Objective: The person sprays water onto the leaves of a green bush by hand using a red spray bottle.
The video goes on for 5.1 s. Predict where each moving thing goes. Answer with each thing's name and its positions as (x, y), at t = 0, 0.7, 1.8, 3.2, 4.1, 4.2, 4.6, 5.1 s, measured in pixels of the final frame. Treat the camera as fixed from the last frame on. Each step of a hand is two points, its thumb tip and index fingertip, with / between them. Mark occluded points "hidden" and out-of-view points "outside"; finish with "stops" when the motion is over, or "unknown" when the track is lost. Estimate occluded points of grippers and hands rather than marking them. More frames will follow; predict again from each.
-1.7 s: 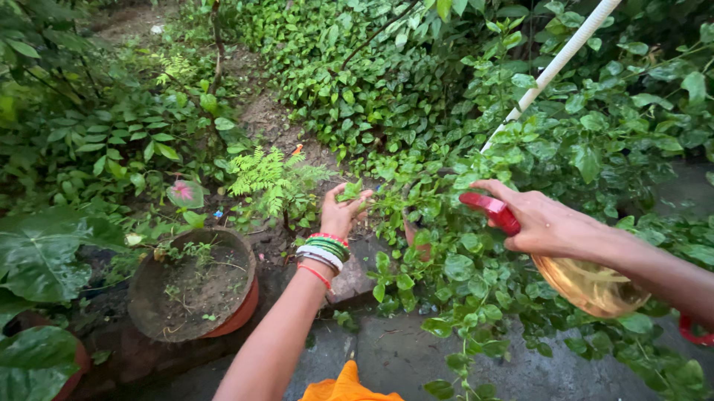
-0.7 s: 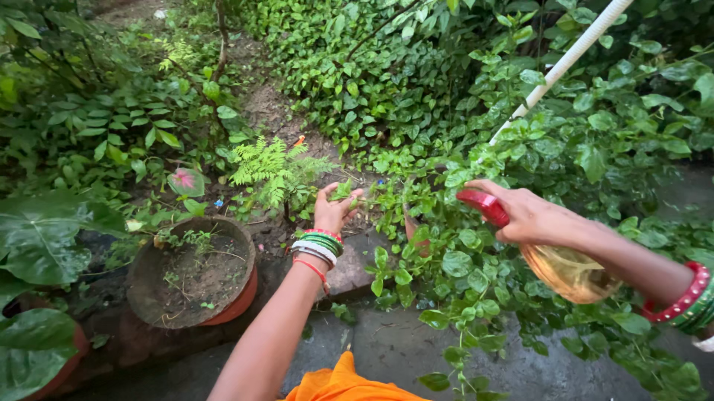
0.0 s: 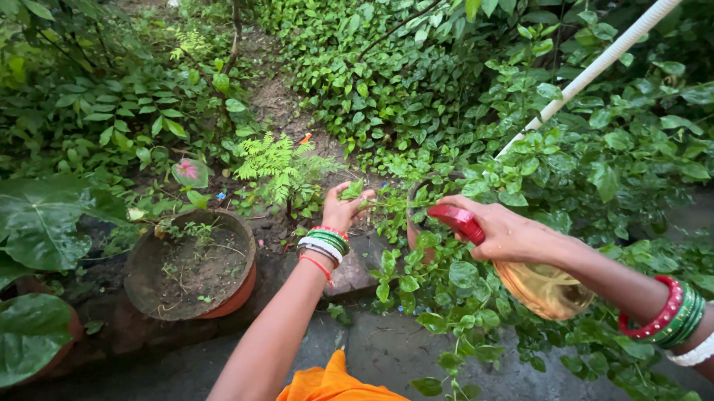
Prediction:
amber spray bottle with red nozzle: (520, 271) (492, 257) (459, 237) (503, 265) (567, 324) (566, 329) (574, 322) (568, 315)
left hand: (362, 196)/(350, 185) (368, 192)/(360, 177) (368, 196)/(365, 183) (385, 259)/(387, 236) (422, 276)/(385, 252) (421, 273)/(384, 248) (392, 245)/(377, 233) (375, 259)/(367, 254)
right hand: (474, 254)/(438, 207) (448, 244)/(412, 182) (417, 222)/(389, 168) (463, 249)/(433, 201) (510, 307)/(466, 251) (512, 314)/(464, 257) (526, 316)/(461, 268) (515, 318)/(458, 278)

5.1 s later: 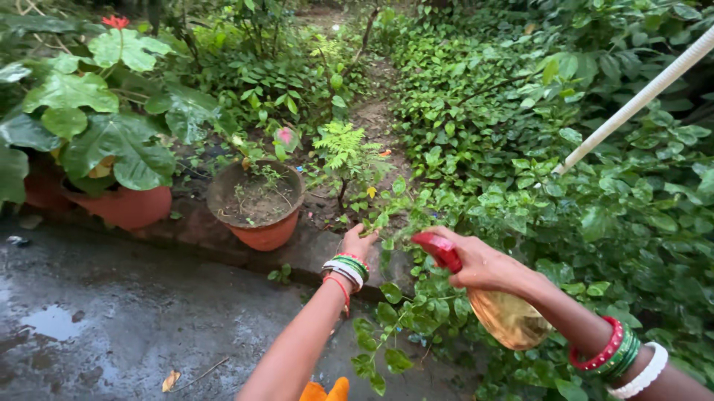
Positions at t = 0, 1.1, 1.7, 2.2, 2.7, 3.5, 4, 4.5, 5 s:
amber spray bottle with red nozzle: (493, 297) (503, 325) (512, 327) (530, 332) (542, 349) (534, 332) (530, 336) (492, 334) (482, 330)
left hand: (379, 230)/(376, 226) (379, 241)/(379, 243) (376, 243)/(378, 242) (372, 244)/(374, 244) (367, 242)/(371, 240) (367, 243)/(370, 241) (367, 241)/(367, 239) (372, 240)/(368, 234) (376, 241)/(370, 231)
right hand: (450, 282)/(420, 235) (463, 303)/(441, 249) (477, 300)/(458, 252) (496, 301)/(477, 256) (502, 315)/(482, 272) (500, 300)/(491, 256) (495, 308)/(479, 261) (453, 307)/(432, 257) (443, 306)/(420, 256)

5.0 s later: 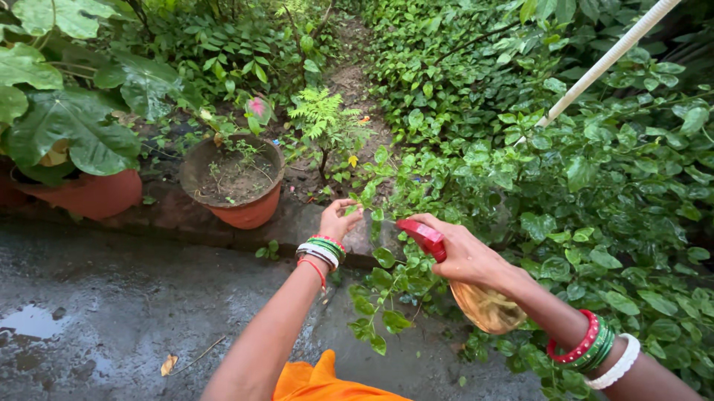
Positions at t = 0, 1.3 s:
amber spray bottle with red nozzle: (472, 287) (490, 299)
left hand: (361, 212)/(354, 202) (378, 224)/(371, 209)
right hand: (432, 268)/(407, 221) (454, 275)/(432, 231)

